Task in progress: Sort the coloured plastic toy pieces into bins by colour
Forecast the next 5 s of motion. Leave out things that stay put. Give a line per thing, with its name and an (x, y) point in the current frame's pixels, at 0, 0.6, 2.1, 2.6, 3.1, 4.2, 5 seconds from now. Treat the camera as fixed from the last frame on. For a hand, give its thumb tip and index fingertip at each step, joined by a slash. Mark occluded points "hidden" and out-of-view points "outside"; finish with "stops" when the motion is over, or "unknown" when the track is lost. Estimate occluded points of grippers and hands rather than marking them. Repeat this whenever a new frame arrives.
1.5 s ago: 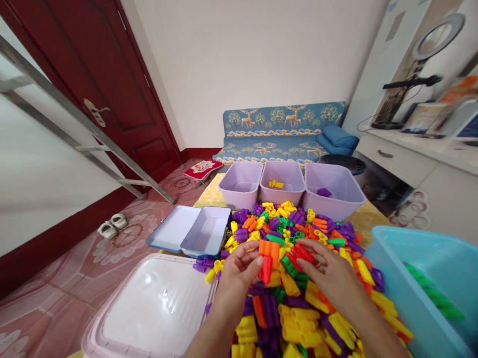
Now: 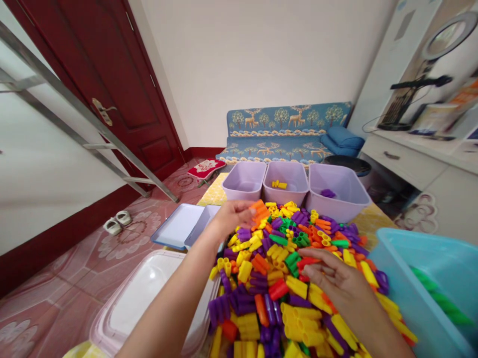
orange toy piece: (258, 212) (244, 188) stops
red toy piece: (279, 289) (282, 289) (221, 219) stops
orange toy piece: (261, 265) (261, 265) (258, 265) (237, 173) (258, 187) stops
purple toy piece: (300, 300) (300, 300) (300, 300) (300, 300) (300, 300) (339, 180) hidden
left hand: (262, 212)/(262, 208) (279, 304)/(285, 288) (256, 274)/(265, 261) (253, 206)/(255, 187) (244, 249)/(258, 245) (264, 256)/(267, 253) (248, 223)/(258, 221)
right hand: (306, 266)/(300, 255) (298, 286)/(291, 275) (299, 285)/(292, 280) (304, 281)/(298, 277) (304, 283)/(298, 280) (335, 203)/(343, 193) (291, 232)/(284, 224)

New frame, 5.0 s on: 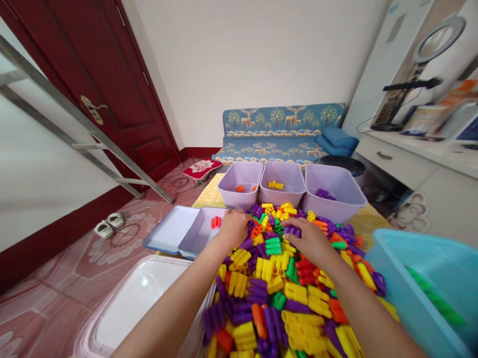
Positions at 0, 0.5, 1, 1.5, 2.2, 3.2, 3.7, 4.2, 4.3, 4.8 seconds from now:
purple toy piece: (292, 231) (272, 261) (290, 264) (326, 191) hidden hidden hidden hidden hidden hidden
left hand: (244, 225)/(254, 223) (276, 268)/(271, 278) (277, 279)/(277, 264) (251, 258)/(259, 244) (247, 246)/(253, 223) (244, 263)/(256, 244) (264, 258)/(265, 239) (271, 262)/(265, 238) (270, 260)/(264, 240) (270, 264)/(269, 250)
right hand: (288, 234)/(281, 226) (275, 268)/(269, 255) (294, 265)/(288, 257) (301, 208)/(306, 194) (280, 255)/(277, 246) (280, 264)/(273, 248) (279, 266)/(268, 252) (280, 267)/(275, 250) (280, 264)/(277, 244) (275, 271)/(276, 252)

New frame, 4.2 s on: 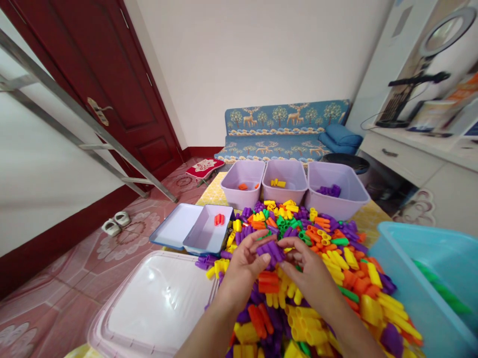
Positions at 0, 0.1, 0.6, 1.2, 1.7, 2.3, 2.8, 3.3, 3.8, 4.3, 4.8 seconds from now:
purple toy piece: (270, 253) (273, 249) (275, 256) (344, 177) hidden hidden hidden hidden hidden hidden hidden
green toy piece: hidden hidden hidden hidden (297, 245) (448, 250) hidden hidden hidden hidden hidden
green toy piece: hidden hidden hidden hidden hidden hidden (293, 224) (285, 225) (279, 244) (274, 250) outside
left hand: (273, 255)/(267, 233) (272, 254)/(266, 235) (272, 258)/(271, 245) (276, 281)/(278, 257) (279, 303)/(279, 265) (277, 293)/(280, 261) (282, 219)/(283, 214) (282, 232)/(287, 211) (280, 253)/(281, 228) (281, 262)/(276, 233) (285, 264)/(287, 249)
right hand: (282, 261)/(277, 246) (282, 258)/(279, 240) (276, 265)/(278, 247) (341, 189)/(342, 191) (298, 251)/(292, 229) (455, 247)/(406, 234) (307, 230)/(298, 214) (300, 236)/(287, 215) (291, 261)/(282, 235) (282, 256)/(279, 249) (416, 240)/(392, 232)

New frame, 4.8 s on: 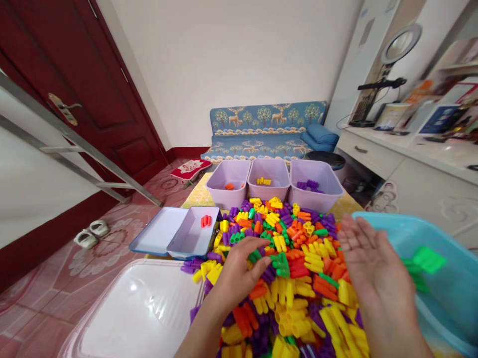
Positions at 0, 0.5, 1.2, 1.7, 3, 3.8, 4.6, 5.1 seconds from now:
green toy piece: (280, 265) (272, 243) (266, 246) (346, 218) hidden hidden hidden hidden
red toy piece: hidden hidden hidden (283, 264) (279, 266) (265, 253) (194, 229) (194, 229)
left hand: (269, 260)/(271, 245) (269, 253)/(268, 245) (261, 253)/(259, 247) (256, 275)/(266, 265) (267, 298)/(277, 267) (266, 257)/(266, 249) (240, 259)/(240, 235) (260, 262)/(270, 240)
right hand: (379, 227)/(361, 221) (275, 257)/(270, 246) (272, 253)/(272, 248) (348, 230)/(356, 228) (294, 279)/(281, 260) (262, 259)/(262, 260) (280, 259)/(276, 246) (273, 258)/(267, 240)

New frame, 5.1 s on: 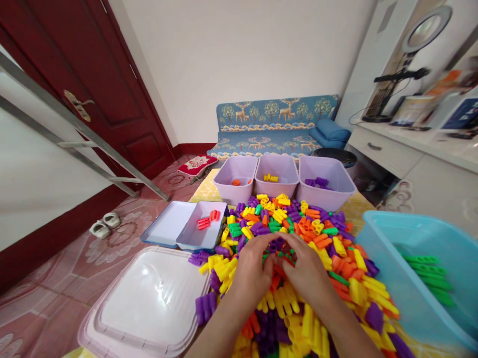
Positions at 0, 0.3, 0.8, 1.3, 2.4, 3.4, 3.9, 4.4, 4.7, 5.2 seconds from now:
purple toy piece: (276, 245) (282, 248) (290, 246) (320, 199) hidden hidden hidden hidden hidden hidden
bunch of purple toy pieces: hidden hidden (270, 237) (269, 236) (275, 240) (286, 238) (292, 246) (338, 167) hidden hidden
yellow toy piece: hidden hidden hidden hidden hidden (275, 253) (256, 248) hidden hidden hidden
left hand: (268, 258)/(278, 236) (263, 246)/(268, 228) (262, 238)/(265, 229) (258, 238)/(264, 228) (271, 240)/(276, 228) (280, 249)/(278, 237) (260, 250)/(269, 239) (267, 261)/(271, 244) (264, 256)/(270, 242) (252, 280)/(257, 247)
right hand: (281, 254)/(274, 236) (283, 249)/(284, 248) (292, 248)/(289, 240) (324, 205)/(325, 196) (273, 250)/(270, 233) (290, 245)/(289, 222) (286, 252)/(284, 239) (324, 180)/(352, 159) (311, 232)/(308, 225) (319, 261)/(309, 235)

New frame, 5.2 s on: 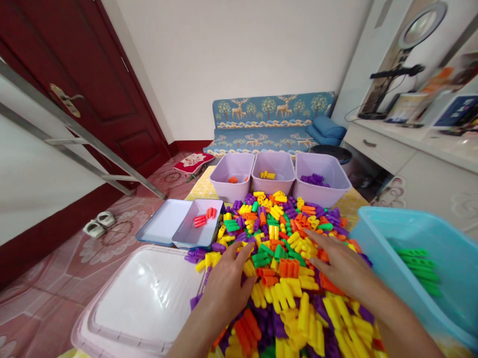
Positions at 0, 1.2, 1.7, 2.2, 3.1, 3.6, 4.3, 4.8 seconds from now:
yellow toy piece: hidden (264, 241) (253, 245) hidden hidden hidden hidden hidden
green toy piece: hidden hidden hidden hidden (277, 255) (277, 255) (275, 241) (380, 229)
green toy piece: hidden hidden hidden (262, 252) (262, 252) (265, 252) (249, 236) (239, 231)
left hand: (249, 276)/(253, 244) (257, 230)/(264, 224) (260, 236)/(260, 226) unknown
right hand: (315, 256)/(305, 230) (275, 240)/(272, 230) (285, 249)/(282, 225) (288, 254)/(286, 231) (290, 262)/(290, 245) (299, 264)/(288, 249) (269, 247)/(274, 235) (381, 228)/(378, 224)

